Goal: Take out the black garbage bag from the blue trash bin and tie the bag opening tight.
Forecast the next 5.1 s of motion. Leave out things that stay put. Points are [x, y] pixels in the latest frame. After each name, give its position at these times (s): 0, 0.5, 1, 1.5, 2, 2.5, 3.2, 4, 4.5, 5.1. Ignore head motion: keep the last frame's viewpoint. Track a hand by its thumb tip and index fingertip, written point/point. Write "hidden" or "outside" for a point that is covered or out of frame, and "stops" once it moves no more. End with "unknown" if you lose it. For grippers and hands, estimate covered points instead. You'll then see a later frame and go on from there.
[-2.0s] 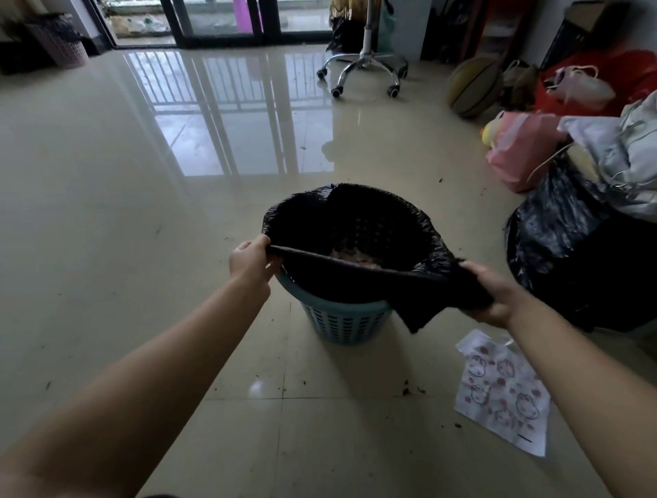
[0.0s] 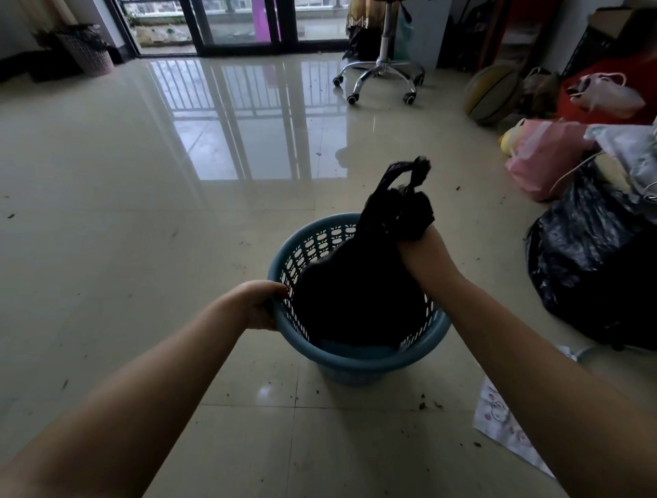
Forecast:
black garbage bag: [361, 282] [432, 176] [391, 334] [400, 330] [397, 313] [417, 335] [414, 337] [391, 362] [382, 371] [380, 365]
blue perforated trash bin: hidden [296, 247] [292, 236] stops
right hand: [397, 237]/[391, 230] [491, 150]/[493, 155] [411, 282]/[410, 293] [430, 259]/[432, 250] [490, 227]/[497, 240] [403, 248]/[402, 221] [422, 235]/[395, 249] [406, 253]/[401, 244] [482, 322]/[483, 332] [462, 264]/[461, 267]

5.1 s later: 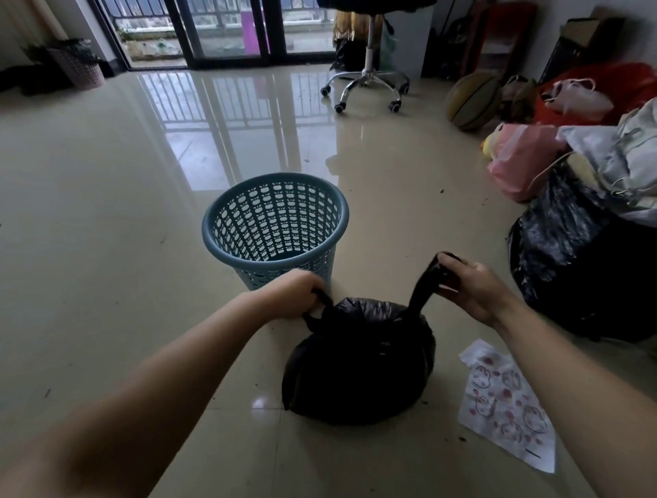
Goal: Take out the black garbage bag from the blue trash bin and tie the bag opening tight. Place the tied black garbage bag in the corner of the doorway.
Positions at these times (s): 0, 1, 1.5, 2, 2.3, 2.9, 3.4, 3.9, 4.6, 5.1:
black garbage bag: [359, 359] [361, 381] [357, 373] [316, 351] hidden hidden hidden hidden hidden hidden
left hand: [313, 297]/[324, 301] [369, 315]/[357, 319] [361, 339]/[350, 351] [347, 269]/[322, 295] outside/[271, 60] unknown
right hand: [437, 258]/[435, 261] [392, 315]/[400, 324] [384, 339]/[388, 344] [402, 268]/[421, 259] outside/[527, 38] unknown

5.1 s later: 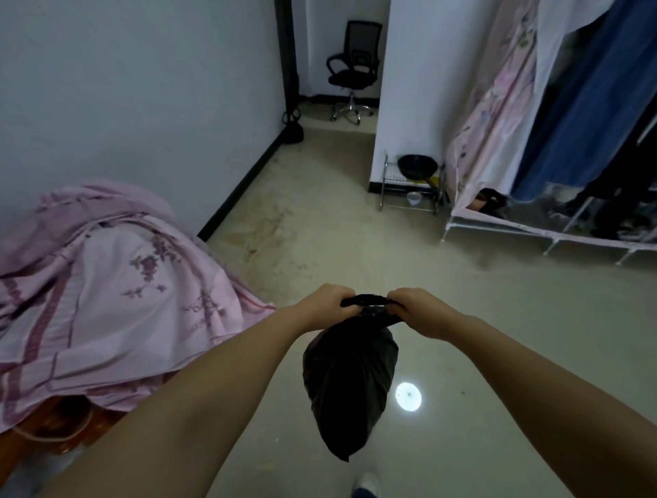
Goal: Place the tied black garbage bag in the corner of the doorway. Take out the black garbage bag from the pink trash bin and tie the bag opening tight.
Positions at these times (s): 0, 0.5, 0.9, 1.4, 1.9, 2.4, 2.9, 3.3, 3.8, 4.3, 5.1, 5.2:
black garbage bag: [350, 375] [348, 220] [333, 148] [332, 105] [302, 83] [302, 74] [296, 70] [289, 85] [282, 118] [284, 117] [286, 88] [286, 88]
left hand: [358, 304]/[349, 309] [351, 190]/[346, 198] [336, 132]/[334, 140] [325, 96]/[323, 98] [307, 78]/[303, 80] [301, 68]/[299, 72] [295, 67]/[293, 70] [286, 78]/[286, 82] [266, 100]/[267, 101] [269, 95]/[270, 99] [267, 60]/[264, 63] [264, 63]/[260, 65]
right hand: [389, 302]/[397, 312] [370, 187]/[375, 191] [350, 130]/[354, 134] [334, 94]/[338, 97] [314, 77]/[317, 79] [307, 67]/[310, 70] [300, 64]/[302, 65] [291, 78]/[292, 83] [284, 114]/[285, 114] [287, 112]/[286, 114] [269, 60]/[265, 60] [265, 61]/[260, 62]

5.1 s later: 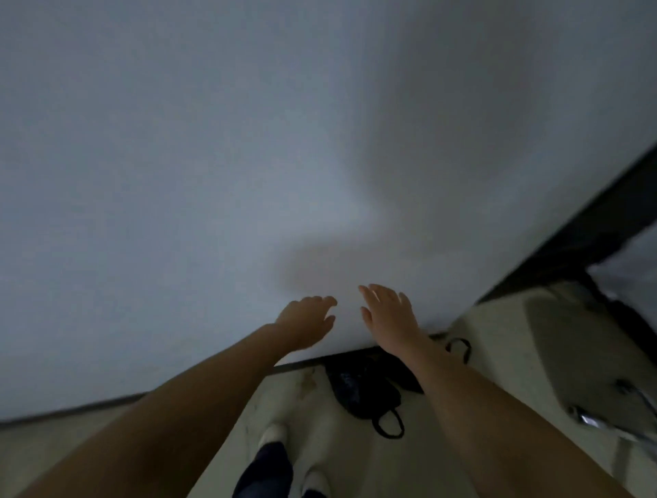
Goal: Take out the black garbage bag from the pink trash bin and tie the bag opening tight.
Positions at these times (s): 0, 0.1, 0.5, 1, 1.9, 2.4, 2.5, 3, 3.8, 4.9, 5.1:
left hand: [335, 313]/[335, 299] [281, 328]/[281, 310] outside unknown
right hand: [364, 305]/[362, 284] [316, 312]/[312, 292] outside unknown

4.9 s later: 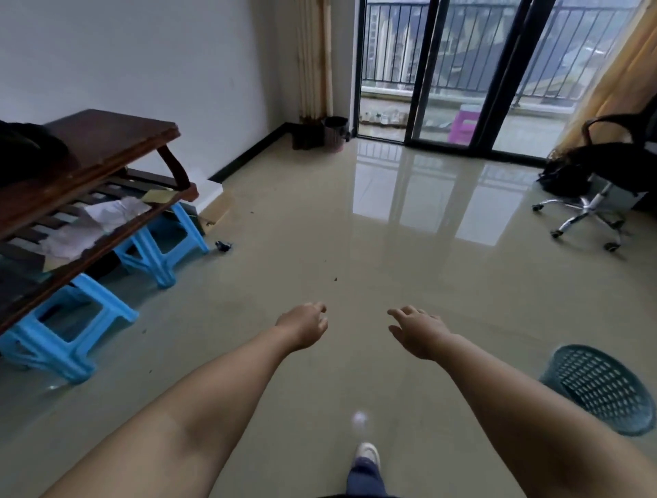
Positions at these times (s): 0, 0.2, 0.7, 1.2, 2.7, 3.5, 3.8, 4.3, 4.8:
pink perforated trash bin: [335, 139] [335, 139] [335, 139] [335, 139] [335, 139] [333, 133] [334, 133] [335, 133] [334, 125]
left hand: [325, 318]/[322, 310] [331, 252]/[328, 250] [314, 154]/[312, 157] [322, 115]/[320, 119] [331, 94]/[331, 98] [326, 126]/[327, 128] [324, 125]/[330, 130] [325, 130]/[326, 131] [327, 119]/[324, 119]
right hand: [389, 325]/[388, 309] [385, 251]/[383, 244] [347, 157]/[348, 156] [345, 120]/[346, 121] [346, 97]/[347, 100] [339, 127]/[338, 129] [345, 128]/[343, 130] [348, 132]/[346, 133] [353, 125]/[351, 123]

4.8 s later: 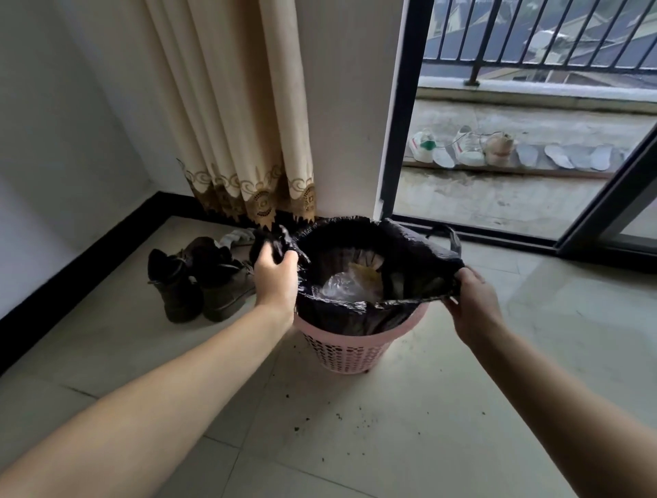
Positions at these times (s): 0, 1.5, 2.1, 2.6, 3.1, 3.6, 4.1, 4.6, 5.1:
black garbage bag: [364, 273] [345, 325] [355, 251] [467, 276] [435, 361] [419, 335] [425, 362] [424, 353] [425, 360]
pink perforated trash bin: [354, 337] [354, 337] [338, 330] [328, 257] [342, 262] stops
left hand: [294, 251]/[277, 239] [342, 307]/[341, 319] [276, 313]/[277, 308] [313, 271]/[308, 278] [413, 291]/[409, 298] [361, 209]/[365, 210] [454, 265]/[468, 255] [399, 251]/[395, 253] [403, 296]/[416, 300]
right hand: [449, 276]/[443, 270] [352, 312]/[342, 312] [411, 199]/[393, 183] [483, 227]/[470, 229] [405, 314]/[408, 308] [468, 232]/[473, 229] [387, 293]/[382, 284] [424, 263]/[408, 278] [420, 294]/[415, 302]

